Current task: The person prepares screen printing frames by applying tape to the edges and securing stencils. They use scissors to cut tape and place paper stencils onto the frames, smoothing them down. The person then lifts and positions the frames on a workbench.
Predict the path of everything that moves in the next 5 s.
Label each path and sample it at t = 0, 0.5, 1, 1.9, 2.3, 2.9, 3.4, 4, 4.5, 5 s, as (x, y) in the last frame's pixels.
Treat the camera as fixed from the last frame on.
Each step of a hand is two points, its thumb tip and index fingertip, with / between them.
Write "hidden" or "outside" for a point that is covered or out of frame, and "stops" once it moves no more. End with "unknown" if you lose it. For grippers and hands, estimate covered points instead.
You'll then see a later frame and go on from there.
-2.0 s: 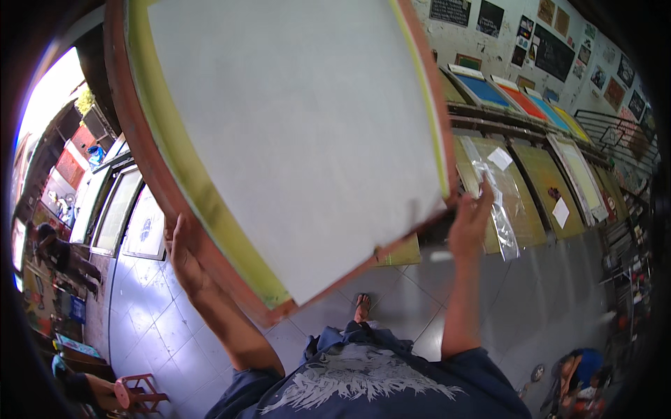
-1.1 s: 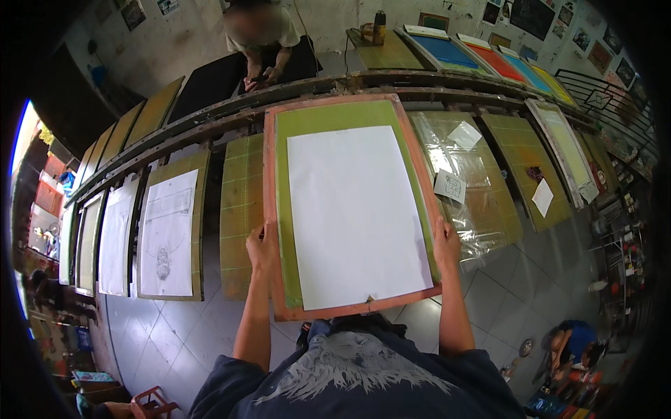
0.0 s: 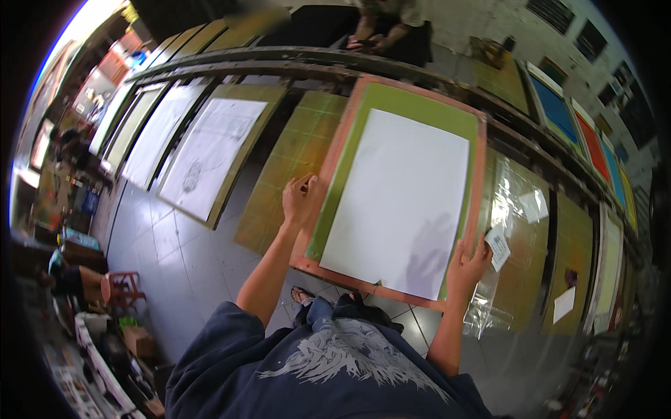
orange wooden screen frame with white paper: (396, 194) (371, 178) stops
left hand: (313, 179)/(310, 179) (226, 256)/(226, 255) (170, 304)/(171, 304) (128, 273)/(133, 275) (117, 252)/(122, 254) (99, 183)/(102, 185) (109, 162)/(114, 166) (114, 155)/(117, 162) (117, 149)/(122, 152) (112, 148)/(119, 150)
right hand: (463, 240)/(471, 241) outside/(156, 401) (111, 363)/(103, 360) (126, 233)/(132, 227) (120, 199)/(130, 189) (131, 163)/(145, 154) (137, 160)/(149, 155) (138, 154)/(152, 160) (141, 153)/(149, 163) (137, 151)/(142, 161)

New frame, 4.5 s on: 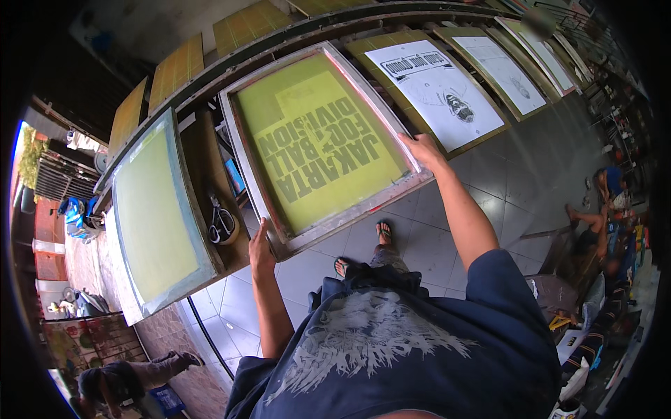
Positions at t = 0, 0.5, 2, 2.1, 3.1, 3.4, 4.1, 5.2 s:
metal screen frame with Jakarta Football Division lettering: (318, 145) (320, 140) outside outside hidden outside (562, 16) (571, 217)
left hand: (261, 219)/(270, 221) (261, 217)/(268, 218) (81, 169)/(90, 147) (74, 170)/(83, 147) (39, 214)/(46, 183) (41, 190)/(54, 158) unknown
right hand: (399, 136)/(408, 147) (403, 129)/(409, 144) (509, 35)/(490, 26) (511, 29)/(492, 20) outside (539, 13)/outside (637, 200)/(630, 184) (560, 280)/(550, 273)

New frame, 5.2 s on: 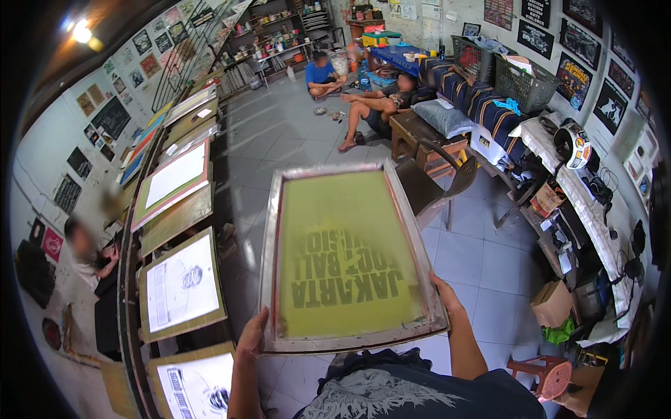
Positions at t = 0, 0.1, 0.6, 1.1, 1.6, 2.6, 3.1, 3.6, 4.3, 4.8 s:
metal screen frame with Jakarta Football Division lettering: (346, 251) (346, 251) (323, 222) (336, 152) (342, 121) (292, 128) (284, 133) (277, 112) (272, 71) (271, 69)
left hand: (263, 307)/(277, 308) (265, 301)/(280, 306) (254, 260)/(267, 270) (273, 175)/(279, 184) (286, 139)/(293, 147) (255, 138)/(262, 145) (251, 145)/(255, 149) (247, 129)/(252, 131) (249, 78)/(253, 81) (254, 69)/(258, 72)
right hand: (430, 273)/(417, 279) (423, 271)/(413, 277) (399, 244)/(390, 252) (400, 180)/(391, 186) (396, 145)/(391, 151) (340, 123)/(337, 130) (324, 117)/(321, 123) (308, 94)/(305, 99) (285, 72)/(284, 76) (281, 77)/(280, 80)

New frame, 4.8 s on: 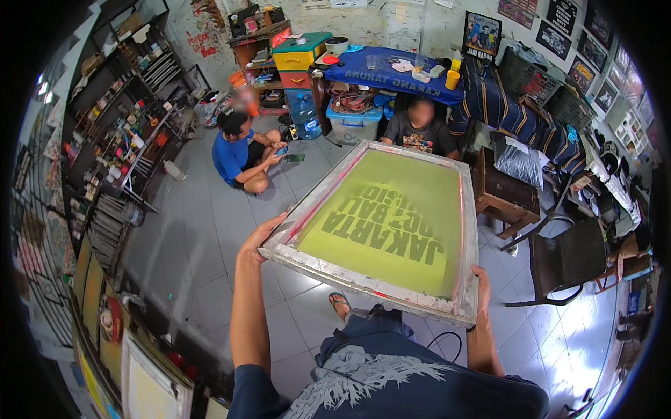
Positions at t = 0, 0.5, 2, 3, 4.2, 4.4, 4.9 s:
metal screen frame with Jakarta Football Division lettering: (384, 222) (387, 212) (305, 182) (191, 216) (159, 306) (162, 305) (154, 296)
left hand: (283, 214)/(295, 215) (274, 230)/(286, 228) (321, 162)/(277, 164) (196, 268)/(173, 260) (180, 353)/(190, 359) (184, 352)/(195, 360) (225, 328)/(231, 335)
right hand: (476, 265)/(462, 267) (473, 247)/(460, 247) (361, 200)/(352, 189) (244, 165)/(244, 178) (151, 252)/(162, 253) (151, 254)/(157, 256) (169, 268)/(171, 270)

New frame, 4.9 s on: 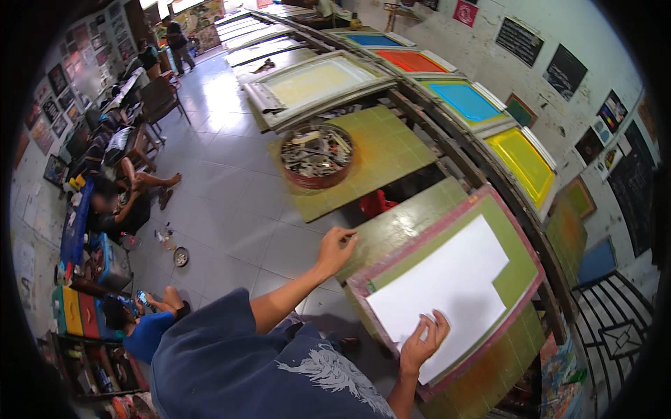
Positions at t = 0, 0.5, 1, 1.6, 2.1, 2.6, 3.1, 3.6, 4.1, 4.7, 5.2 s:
small paper stencil with black lettering: hidden hidden hidden (255, 47) (255, 47) (255, 47) (264, 51) (281, 64) (245, 33) (204, 40) (208, 38)
left hand: (356, 238)/(354, 232) (213, 237)/(214, 242) (202, 206)/(201, 217) (184, 172)/(179, 178) (176, 122)/(175, 124) (194, 105)/(194, 107) (192, 91)/(192, 94) (190, 79)/(190, 81) (210, 55)/(211, 57) (204, 45)/(204, 47) (202, 43)/(202, 44)
right hand: (425, 321)/(423, 319) (252, 240)/(255, 242) (241, 202)/(244, 199) (200, 128)/(203, 125) (208, 100)/(213, 99) (238, 71)/(242, 73) (268, 57)/(280, 53) (290, 68)/(295, 69) (254, 33)/(258, 32) (208, 40)/(209, 40) (212, 41)/(214, 40)

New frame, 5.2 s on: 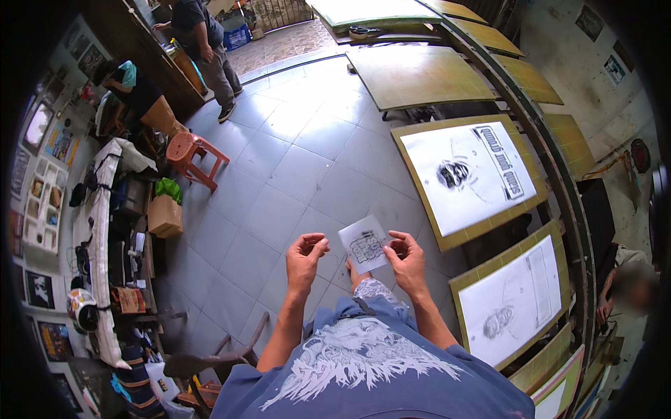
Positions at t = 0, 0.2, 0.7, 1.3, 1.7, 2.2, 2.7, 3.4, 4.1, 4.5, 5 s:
small paper stencil with black lettering: (365, 244) (370, 189) (360, 78) (374, 66) (374, 64) (375, 58) stops
left hand: (325, 240)/(323, 236) (303, 198)/(301, 197) (290, 134)/(289, 135) (323, 67)/(325, 65) (351, 74)/(361, 67) (349, 81)/(363, 74) stops
right hand: (385, 247)/(389, 233) (383, 196)/(386, 182) (372, 85)/(376, 77) (390, 75)/(398, 72) (388, 79)/(395, 74) (369, 78)/(379, 76) stops

